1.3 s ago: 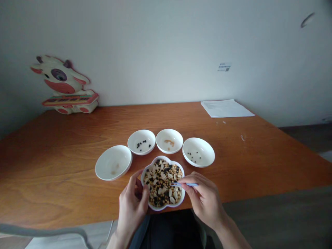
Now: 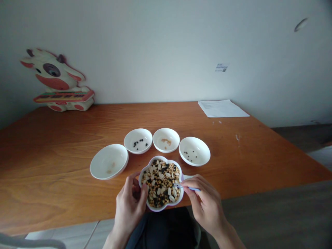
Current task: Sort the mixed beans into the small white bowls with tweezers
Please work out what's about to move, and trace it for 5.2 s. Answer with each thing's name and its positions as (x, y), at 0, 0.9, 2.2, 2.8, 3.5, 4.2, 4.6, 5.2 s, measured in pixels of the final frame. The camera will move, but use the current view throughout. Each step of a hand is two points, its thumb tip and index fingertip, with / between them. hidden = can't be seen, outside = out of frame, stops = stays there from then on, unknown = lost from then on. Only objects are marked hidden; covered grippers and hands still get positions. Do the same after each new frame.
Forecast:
light blue tweezers: (187, 187) (186, 186) (181, 186) (180, 186) (180, 185) (181, 185) (202, 181) (189, 138)
left hand: (146, 185)/(141, 176) (146, 184)/(141, 177) (146, 185)/(142, 176) (146, 185)/(142, 176) (146, 186)/(141, 177) (146, 186)/(142, 177) (146, 186)/(142, 177) (147, 171)/(147, 171)
right hand: (187, 187)/(181, 188) (187, 186)/(181, 188) (183, 186)/(176, 185) (180, 186)/(174, 185) (180, 185)/(175, 186) (181, 185)/(175, 185) (199, 179)/(192, 177) (185, 139)/(182, 142)

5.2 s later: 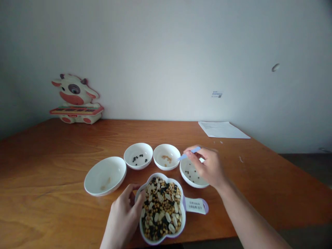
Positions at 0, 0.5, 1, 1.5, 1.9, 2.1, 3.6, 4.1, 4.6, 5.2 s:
light blue tweezers: (189, 153) (167, 181) (165, 181) (163, 184) (163, 183) (170, 175) (183, 158) (182, 157) (170, 187) (163, 193)
left hand: (145, 189)/(143, 191) (145, 197)/(145, 187) (147, 201)/(150, 189) (146, 200)/(149, 186) (146, 201)/(148, 185) (146, 203)/(147, 186) unknown
right hand: (186, 153)/(183, 158) (164, 183)/(161, 188) (162, 182)/(159, 187) (160, 185)/(157, 190) (161, 184)/(158, 189) (170, 173)/(166, 179) (179, 156)/(181, 163) (178, 155)/(180, 161) (168, 190)/(164, 194) (162, 195)/(158, 200)

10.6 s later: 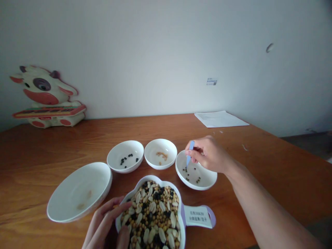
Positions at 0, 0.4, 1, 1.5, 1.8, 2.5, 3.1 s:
light blue tweezers: (189, 154) (189, 152) (159, 198) stops
right hand: (186, 151)/(189, 159) (186, 154)/(183, 159) (156, 199)/(151, 206) (155, 200)/(149, 207) stops

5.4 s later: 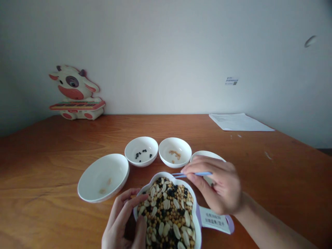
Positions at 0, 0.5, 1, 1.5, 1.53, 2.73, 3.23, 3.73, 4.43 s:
light blue tweezers: (193, 174) (174, 198) (175, 199) (175, 199) (175, 199) (216, 148) (208, 153) (175, 194) (173, 192)
right hand: (192, 174)/(184, 177) (172, 199)/(165, 205) (173, 200)/(166, 206) (172, 200)/(166, 206) (172, 200)/(166, 205) (212, 146)/(212, 155) (206, 149)/(206, 157) (184, 190)/(170, 200) (175, 190)/(165, 196)

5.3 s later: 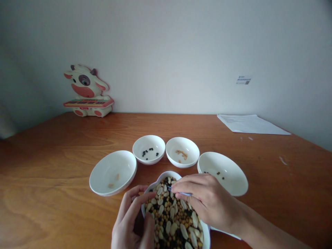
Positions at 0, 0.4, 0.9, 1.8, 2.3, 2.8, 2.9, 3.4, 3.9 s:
light blue tweezers: (179, 192) (180, 191) (184, 187) (214, 157) (198, 183) (185, 197) (184, 194) (189, 198) (185, 203)
left hand: (147, 211)/(154, 196) (147, 209)/(154, 195) (147, 211)/(154, 196) (147, 210)/(153, 194) (146, 212)/(154, 198) (142, 205)/(127, 179) (144, 205)/(135, 180) (147, 210)/(155, 194) (147, 210)/(154, 194)
right hand: (183, 191)/(172, 195) (184, 190)/(172, 193) (186, 185)/(177, 189) (211, 153)/(211, 162) (197, 181)/(187, 185) (184, 196)/(177, 200) (183, 193)/(175, 196) (189, 197)/(181, 203) (189, 199)/(177, 209)

